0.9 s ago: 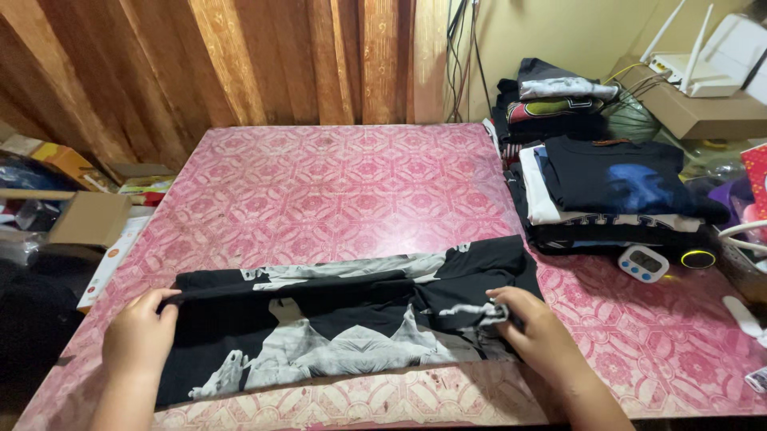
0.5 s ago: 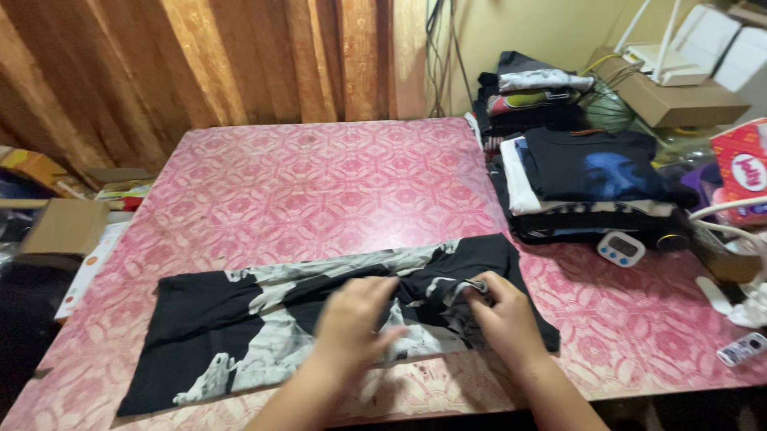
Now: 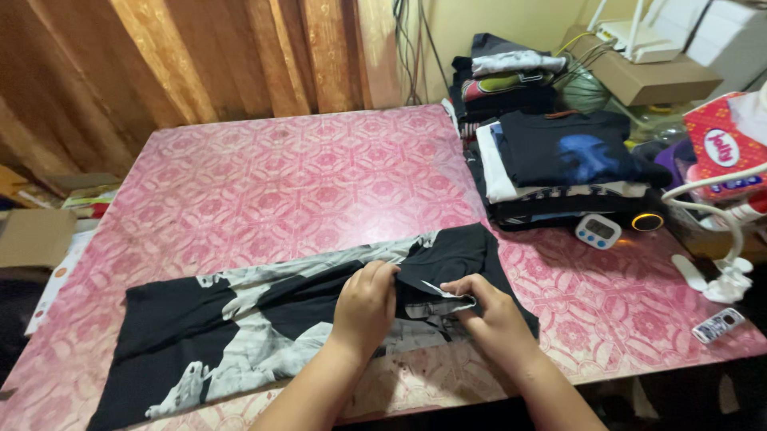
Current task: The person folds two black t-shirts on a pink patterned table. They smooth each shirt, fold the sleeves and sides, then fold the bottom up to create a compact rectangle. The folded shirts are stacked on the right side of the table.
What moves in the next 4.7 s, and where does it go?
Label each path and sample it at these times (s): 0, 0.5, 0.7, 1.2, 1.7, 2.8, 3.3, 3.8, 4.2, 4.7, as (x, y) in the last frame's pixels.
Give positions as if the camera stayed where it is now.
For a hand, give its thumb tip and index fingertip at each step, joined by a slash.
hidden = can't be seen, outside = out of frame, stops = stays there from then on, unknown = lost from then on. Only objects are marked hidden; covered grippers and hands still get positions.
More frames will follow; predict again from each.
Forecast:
black t-shirt with gray print: (314, 323) (315, 320) (317, 321) (315, 323) (322, 320) (320, 322) (318, 319) (315, 321) (330, 319) (328, 316)
left hand: (390, 287)/(393, 271) (390, 302)/(394, 284) (402, 329)/(402, 297) (410, 326)/(404, 296) (411, 301)/(410, 275) (356, 294)/(356, 277) (358, 292)/(351, 268) (369, 306)/(371, 288) (334, 302)/(346, 281) (203, 315)/(205, 301)
right hand: (459, 308)/(456, 296) (471, 313)/(459, 297) (472, 299)/(466, 294) (474, 296)/(468, 294) (471, 301)/(464, 295) (399, 310)/(400, 292) (398, 317)/(395, 299) (403, 317)/(399, 305) (403, 316)/(397, 280) (377, 288)/(385, 275)

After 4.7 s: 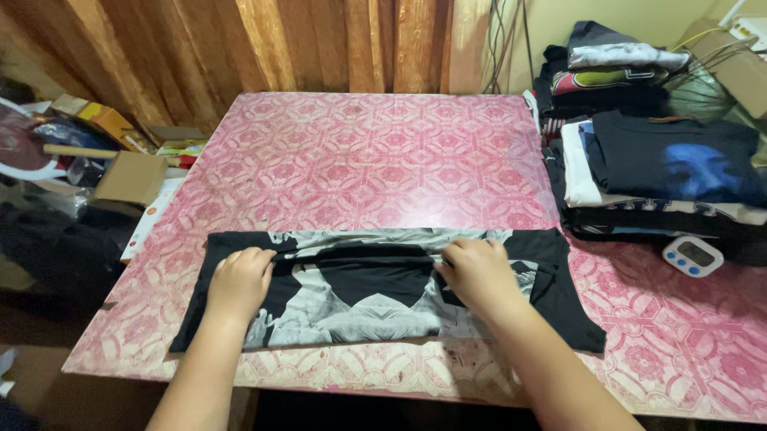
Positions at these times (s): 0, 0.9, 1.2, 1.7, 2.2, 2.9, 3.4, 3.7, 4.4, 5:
black t-shirt with gray print: (383, 290) (391, 289) (391, 289) (378, 283) (377, 280) (376, 280) (407, 279) (432, 275) (434, 279) (439, 283)
left hand: (270, 267)/(273, 256) (223, 276)/(222, 274) (267, 247)/(264, 241) (278, 239)/(264, 206) (373, 271)/(359, 242) (232, 278)/(192, 283) (338, 257)/(322, 234) (401, 334)/(396, 298) (379, 314)/(386, 293) (424, 338)/(422, 318)
right hand: (436, 272)/(445, 260) (431, 274)/(434, 271) (473, 240)/(476, 240) (489, 238)/(511, 216) (438, 266)/(453, 237) (485, 234)/(495, 215) (421, 279)/(417, 260) (420, 281)/(415, 261) (382, 215)/(387, 206) (418, 230)/(422, 212)

